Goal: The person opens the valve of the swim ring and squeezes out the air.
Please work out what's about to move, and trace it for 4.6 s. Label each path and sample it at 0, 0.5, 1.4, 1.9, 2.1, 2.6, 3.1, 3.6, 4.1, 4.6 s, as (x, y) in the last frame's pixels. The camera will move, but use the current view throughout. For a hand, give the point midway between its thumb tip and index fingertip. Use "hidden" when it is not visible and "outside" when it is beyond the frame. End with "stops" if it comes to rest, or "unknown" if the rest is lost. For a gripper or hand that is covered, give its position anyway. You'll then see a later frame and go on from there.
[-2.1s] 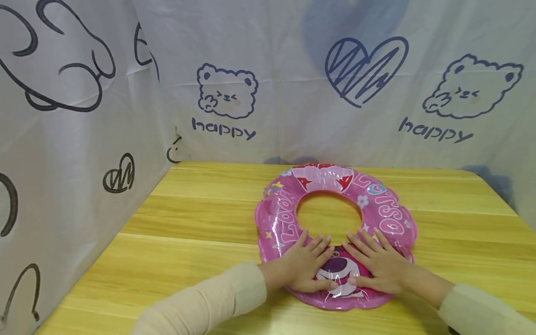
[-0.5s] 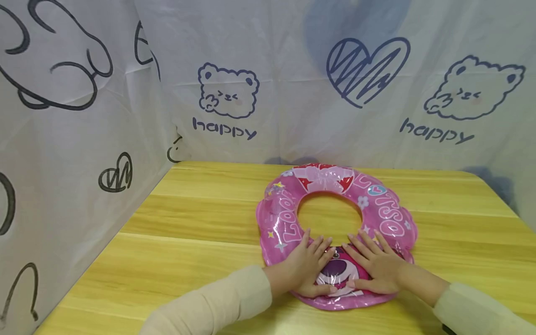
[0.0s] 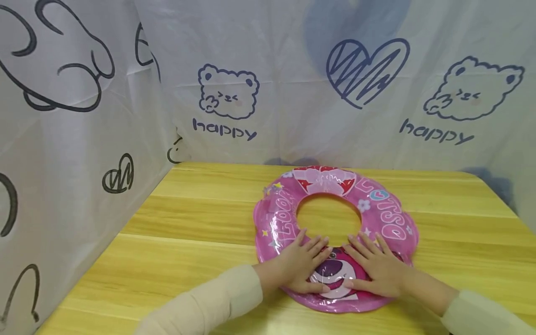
left hand: (326, 263) (312, 258) unknown
right hand: (338, 258) (328, 262) (325, 264) stops

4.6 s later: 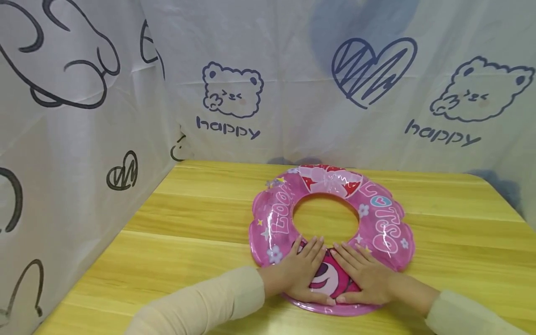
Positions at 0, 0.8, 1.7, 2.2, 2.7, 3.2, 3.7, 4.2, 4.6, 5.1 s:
pink inflatable swim ring: (331, 236) (331, 236) (331, 236) (331, 236) (331, 236) (329, 234) (328, 229) (328, 226) stops
right hand: (329, 268) (330, 263) (335, 253) (354, 221) (356, 213) (355, 221) stops

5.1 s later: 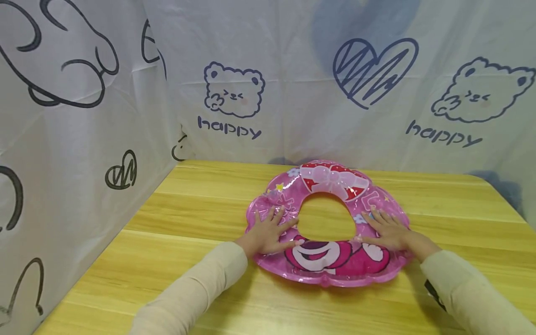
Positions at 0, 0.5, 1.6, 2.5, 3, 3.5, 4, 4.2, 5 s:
pink inflatable swim ring: (329, 224) (329, 224) (331, 232) (331, 235) stops
left hand: (295, 227) (295, 227) (294, 224) (315, 248) (319, 255) (319, 262) unknown

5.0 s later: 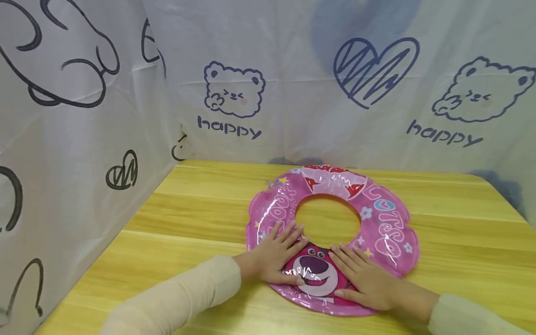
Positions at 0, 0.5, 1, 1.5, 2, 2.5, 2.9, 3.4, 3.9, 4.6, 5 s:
right hand: (327, 266) (326, 265) (326, 265) (327, 266) (339, 268) (342, 260) (348, 252) (350, 245) (347, 245) (328, 260) (327, 262)

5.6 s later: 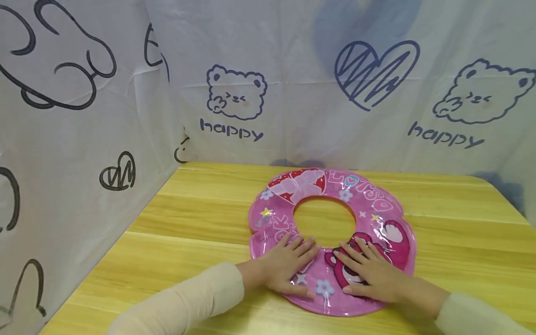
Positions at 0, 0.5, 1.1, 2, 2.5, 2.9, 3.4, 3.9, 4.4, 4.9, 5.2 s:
pink inflatable swim ring: (331, 239) (334, 237) (335, 236) (322, 237) (325, 234) (327, 233) (324, 233) (323, 232) (323, 231) (323, 233) (327, 234)
left hand: (312, 265) (320, 271) unknown
right hand: (333, 264) (352, 259) (352, 259) (360, 243) (370, 229) (338, 249) (327, 254) (324, 256) (324, 258) (324, 259) (334, 259)

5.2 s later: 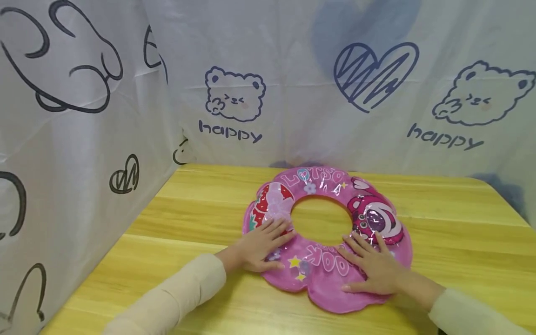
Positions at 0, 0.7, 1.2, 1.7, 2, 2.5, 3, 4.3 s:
left hand: (288, 242) (302, 256) (304, 259) (307, 264) (292, 231) (280, 227) (281, 232) (290, 250)
right hand: (333, 261) (314, 261) (315, 265) (337, 260) (345, 259) stops

